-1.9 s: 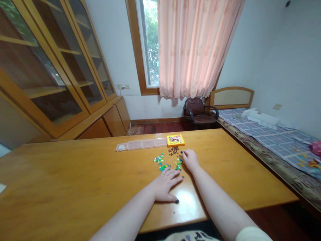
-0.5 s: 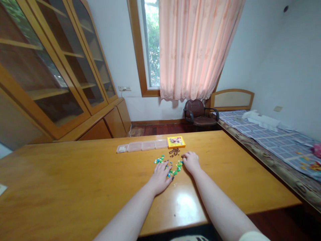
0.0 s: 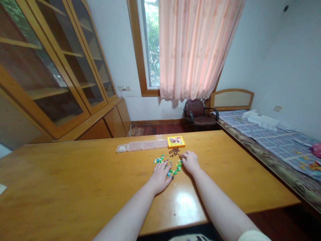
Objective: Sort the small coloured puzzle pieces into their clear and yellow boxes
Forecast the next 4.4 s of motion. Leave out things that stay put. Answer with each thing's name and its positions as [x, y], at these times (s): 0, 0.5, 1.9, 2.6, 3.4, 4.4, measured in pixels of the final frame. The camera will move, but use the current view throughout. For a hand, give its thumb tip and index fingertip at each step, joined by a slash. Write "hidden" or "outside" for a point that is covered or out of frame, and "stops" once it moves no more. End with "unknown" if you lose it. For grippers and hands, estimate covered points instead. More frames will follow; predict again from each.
right hand: [184, 158]/[180, 157] [186, 157]/[183, 158] [179, 160]/[179, 165] [178, 163]/[180, 169] [174, 167]/[171, 166] [177, 164]/[176, 153]

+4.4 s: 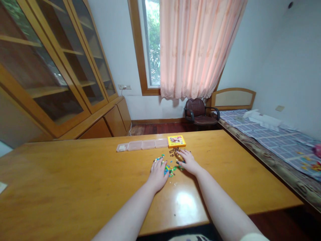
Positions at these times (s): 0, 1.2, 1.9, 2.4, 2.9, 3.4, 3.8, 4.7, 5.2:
left hand: [168, 172]/[167, 162] [168, 172]/[167, 163] [165, 169]/[165, 161] [171, 176]/[175, 173] [172, 179]/[174, 167] [172, 177]/[173, 165] [171, 176]/[172, 165] [161, 165]/[157, 157] [162, 166]/[158, 158]
right hand: [178, 163]/[177, 152] [177, 161]/[175, 157] [182, 155]/[180, 157] [182, 156]/[180, 159] [179, 158]/[178, 164] [175, 165]/[177, 168] [177, 161]/[178, 164] [183, 154]/[180, 153] [178, 160]/[177, 156]

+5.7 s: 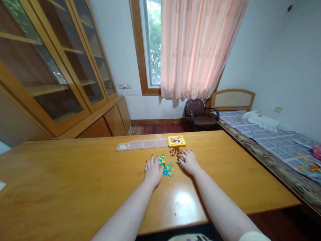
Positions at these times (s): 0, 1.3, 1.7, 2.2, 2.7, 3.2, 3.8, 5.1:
pile of small green, blue and yellow puzzle pieces: [168, 167] [168, 167] [167, 167] [160, 165] stops
left hand: [162, 166]/[158, 158] [162, 165]/[158, 158] [162, 165]/[158, 158] [154, 159]/[155, 154] [153, 159]/[154, 155] [153, 159]/[155, 155] [153, 158]/[155, 155] [160, 165]/[159, 156]
right hand: [179, 159]/[178, 157] [178, 161]/[180, 151] [169, 172]/[172, 157] [158, 168]/[159, 156] [164, 164]/[163, 155] [165, 161]/[168, 151] [171, 167]/[176, 156] [172, 162]/[170, 158]

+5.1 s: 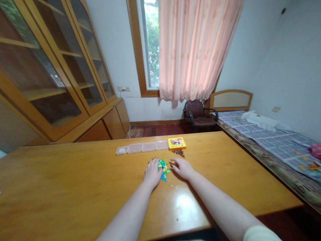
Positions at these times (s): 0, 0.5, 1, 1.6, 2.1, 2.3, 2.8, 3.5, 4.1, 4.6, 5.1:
left hand: [160, 168]/[159, 159] [172, 179]/[169, 163] [169, 166]/[167, 157] [142, 153]/[144, 152] [146, 153]/[148, 154] [147, 158]/[147, 162] [147, 163]/[147, 166] [148, 160]/[151, 160] [153, 162]/[157, 154] [153, 159]/[157, 156] [150, 158]/[153, 157]
right hand: [172, 165]/[171, 160] [169, 156]/[166, 156] [173, 152]/[174, 157] [168, 153]/[169, 157] [167, 153]/[168, 157] [168, 152]/[168, 156] [168, 149]/[167, 154] [165, 152]/[165, 156] [163, 157]/[160, 154] [163, 155]/[163, 157] [163, 157]/[160, 155]

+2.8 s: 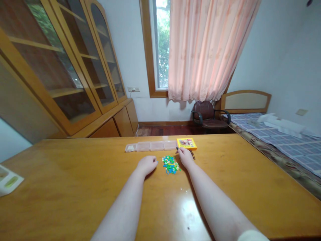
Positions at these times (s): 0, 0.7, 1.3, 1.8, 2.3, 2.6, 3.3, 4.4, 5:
left hand: [156, 162]/[155, 165] [156, 158]/[159, 159] [161, 161]/[166, 153] [162, 159]/[165, 155] [158, 157]/[161, 156] [159, 157]/[164, 156] [161, 159]/[167, 161] [165, 162]/[170, 159] [164, 160]/[167, 158]
right hand: [178, 149]/[177, 154] [175, 151]/[174, 156] [172, 157]/[169, 154] [173, 155]/[172, 157] [172, 157]/[169, 155] [171, 157]/[169, 156] [170, 155]/[171, 159] [175, 150]/[173, 155] [173, 152]/[172, 158]

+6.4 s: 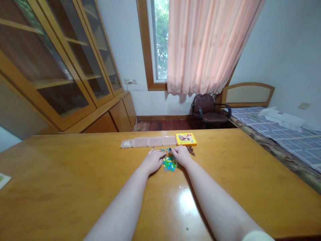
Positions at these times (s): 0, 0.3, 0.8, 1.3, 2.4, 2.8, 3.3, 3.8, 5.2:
left hand: [161, 159]/[168, 154] [159, 156]/[164, 156] [158, 158]/[160, 162] [160, 157]/[167, 153] [167, 165]/[175, 159] [168, 161]/[171, 153] [166, 158]/[170, 153] [164, 162]/[172, 158] [163, 159]/[168, 157]
right hand: [171, 150]/[173, 157] [167, 155]/[170, 160] [167, 155]/[170, 159] [170, 150]/[171, 155] [177, 144]/[175, 150] [174, 145]/[174, 153] [171, 149]/[170, 155] [174, 146]/[174, 156] [172, 150]/[172, 158]

